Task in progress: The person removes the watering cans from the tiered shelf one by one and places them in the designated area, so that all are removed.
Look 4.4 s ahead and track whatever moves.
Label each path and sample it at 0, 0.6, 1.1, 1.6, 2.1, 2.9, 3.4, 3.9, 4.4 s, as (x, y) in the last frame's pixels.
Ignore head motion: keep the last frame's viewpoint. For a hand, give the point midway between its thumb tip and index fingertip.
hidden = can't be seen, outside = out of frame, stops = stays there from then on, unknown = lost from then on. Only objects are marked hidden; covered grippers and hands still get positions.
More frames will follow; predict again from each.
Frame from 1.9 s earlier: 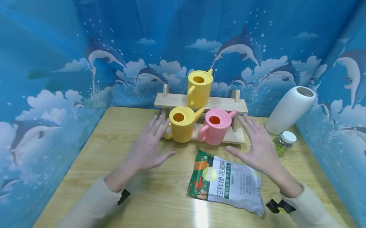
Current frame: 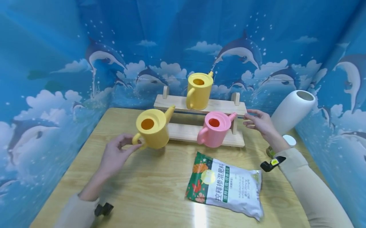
yellow watering can: (153, 129) (129, 114) (141, 114) stops
yellow watering can: (200, 91) (200, 91) (200, 91) (200, 91) (200, 91) (191, 91) (145, 87) (108, 95) (115, 112)
left hand: (139, 142) (122, 127) (134, 124) (132, 105) (178, 93) (182, 99) (136, 97) (101, 107) (106, 119)

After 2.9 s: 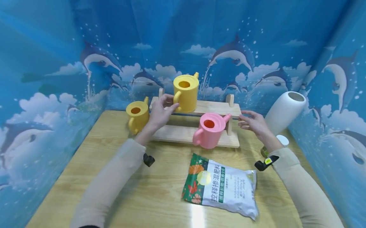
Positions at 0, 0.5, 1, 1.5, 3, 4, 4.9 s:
yellow watering can: (186, 93) (141, 89) (104, 98) (110, 114) stops
pink watering can: (210, 131) (210, 131) (210, 131) (210, 131) (210, 131) (197, 132) (110, 141)
left hand: (177, 101) (132, 99) (96, 109) (101, 122) (183, 130) (182, 137) (96, 155)

